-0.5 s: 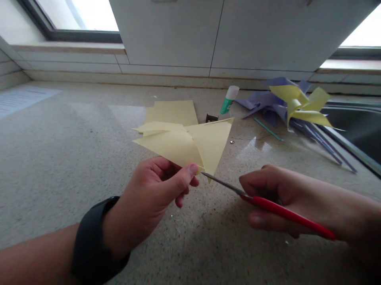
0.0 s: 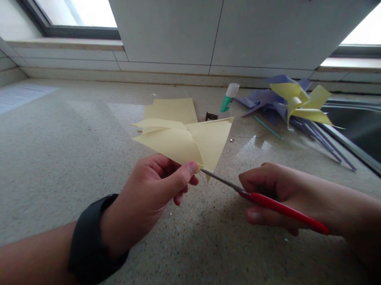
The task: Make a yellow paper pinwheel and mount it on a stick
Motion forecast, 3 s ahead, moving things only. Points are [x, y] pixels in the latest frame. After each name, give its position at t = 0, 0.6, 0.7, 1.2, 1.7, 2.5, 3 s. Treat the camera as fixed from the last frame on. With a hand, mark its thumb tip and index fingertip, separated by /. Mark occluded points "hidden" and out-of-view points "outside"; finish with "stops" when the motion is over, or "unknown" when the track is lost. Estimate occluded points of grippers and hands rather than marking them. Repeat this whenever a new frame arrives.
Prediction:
yellow paper square with diagonal cuts: [187, 139] [187, 139] [186, 139] [183, 135] [177, 127] stops
red-handled scissors: [251, 196] [250, 196] [250, 196] [245, 195] [233, 193] [231, 191] [229, 191]
left hand: [200, 165]/[195, 179] [199, 164]/[196, 176] [199, 164]/[196, 176] [197, 160]/[195, 172] [191, 151]/[189, 163] [191, 148]/[189, 161] [191, 147]/[188, 162]
right hand: [242, 225]/[265, 212] [244, 229]/[266, 213] [244, 230]/[267, 214] [229, 219]/[254, 212] [215, 202]/[245, 209] [212, 198]/[239, 207] [211, 197]/[238, 208]

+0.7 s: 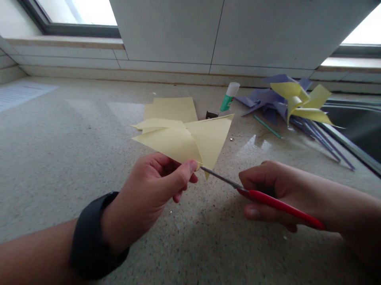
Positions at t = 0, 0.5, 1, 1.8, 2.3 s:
yellow paper square with diagonal cuts: [187, 138] [184, 133] [178, 126] stops
red-handled scissors: [250, 194] [245, 193] [233, 191] [231, 190] [229, 190]
left hand: [199, 163]/[197, 175] [197, 159]/[195, 170] [191, 149]/[190, 162] [192, 147]/[189, 160] [192, 146]/[189, 161]
right hand: [244, 227]/[266, 212] [229, 217]/[254, 210] [215, 200]/[244, 208] [212, 196]/[239, 205] [211, 195]/[237, 207]

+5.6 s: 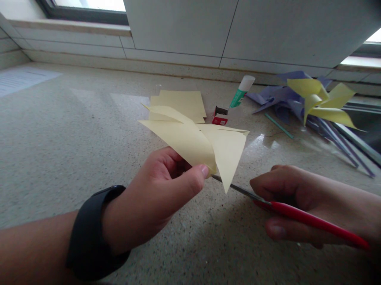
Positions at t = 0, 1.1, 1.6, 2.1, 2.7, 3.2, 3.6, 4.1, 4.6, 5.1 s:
yellow paper square with diagonal cuts: [198, 140] [200, 141] [201, 140] [202, 140] [206, 144] [216, 151] [210, 148] [215, 140] [218, 141] [223, 142]
red-handled scissors: [273, 206] hidden hidden hidden [275, 210] [278, 217] [277, 218] [303, 239] [334, 230] [279, 137]
left hand: [214, 167]/[215, 172] [215, 162]/[220, 156] [220, 165]/[222, 161] [218, 165]/[222, 161] [218, 168]/[224, 171] [217, 181]/[225, 187] [214, 170]/[226, 171] [213, 162]/[212, 175] [224, 177]/[223, 157] [218, 168]/[219, 163]

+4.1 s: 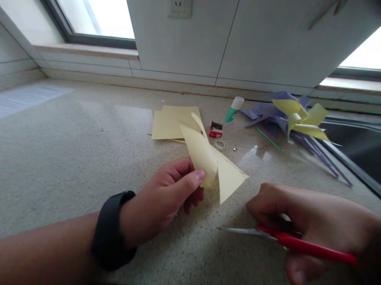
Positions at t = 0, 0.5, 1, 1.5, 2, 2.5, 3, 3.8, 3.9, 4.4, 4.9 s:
yellow paper square with diagonal cuts: [209, 155] [213, 155] [217, 156] [212, 158] [198, 153] [189, 145] [175, 148] [171, 155] stops
red-handled scissors: [278, 237] [301, 229] [268, 149] [266, 151] [266, 152] [255, 141] hidden hidden hidden hidden hidden
left hand: [207, 173]/[206, 184] [216, 186]/[216, 168] [211, 178]/[213, 174] [195, 166]/[195, 164] [172, 149]/[174, 146] [159, 139]/[166, 136] [143, 148]/[128, 138] [172, 198]/[186, 176] [171, 196]/[184, 173] [169, 195]/[181, 175] [169, 194]/[179, 178]
right hand: outside/[290, 245] outside/[308, 230] [257, 157]/[277, 160] [269, 154]/[276, 158] [272, 155]/[280, 160] [242, 154]/[245, 152] [250, 135]/[252, 133] [215, 130]/[215, 125] stops

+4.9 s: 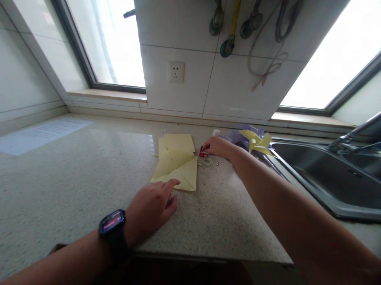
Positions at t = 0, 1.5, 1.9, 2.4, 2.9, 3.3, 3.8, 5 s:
yellow paper square with diagonal cuts: [175, 170] [175, 170] [175, 170] [175, 170] [175, 170] [174, 170] [177, 168] [185, 177]
metal thumbtack: hidden hidden hidden hidden hidden [207, 152] [207, 167] [191, 188]
left hand: [174, 195]/[180, 185] [173, 196]/[178, 186] [174, 196]/[179, 186] [174, 196]/[179, 187] [174, 196]/[180, 187] [179, 196]/[182, 191] [184, 191]/[187, 191] [183, 190]/[188, 187]
right hand: [203, 151]/[203, 148] [202, 153]/[203, 150] [201, 154]/[203, 151] [200, 156]/[200, 153] [198, 152]/[199, 150] [208, 152]/[208, 153] [211, 171]/[211, 171] [194, 191]/[194, 190]

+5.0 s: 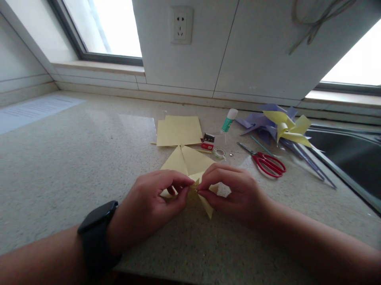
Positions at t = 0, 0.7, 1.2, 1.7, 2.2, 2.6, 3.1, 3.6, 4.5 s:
left hand: [186, 190]/[193, 187] [185, 194]/[191, 191] [188, 196]/[193, 191] [189, 194]/[191, 195] stops
right hand: [201, 193]/[201, 193] [201, 189]/[204, 189] [200, 189]/[203, 190] [214, 190]/[203, 183] [248, 148]/[221, 150] [270, 139]/[257, 144] [258, 150]/[245, 161] [237, 152]/[238, 167] [228, 175]/[223, 172]

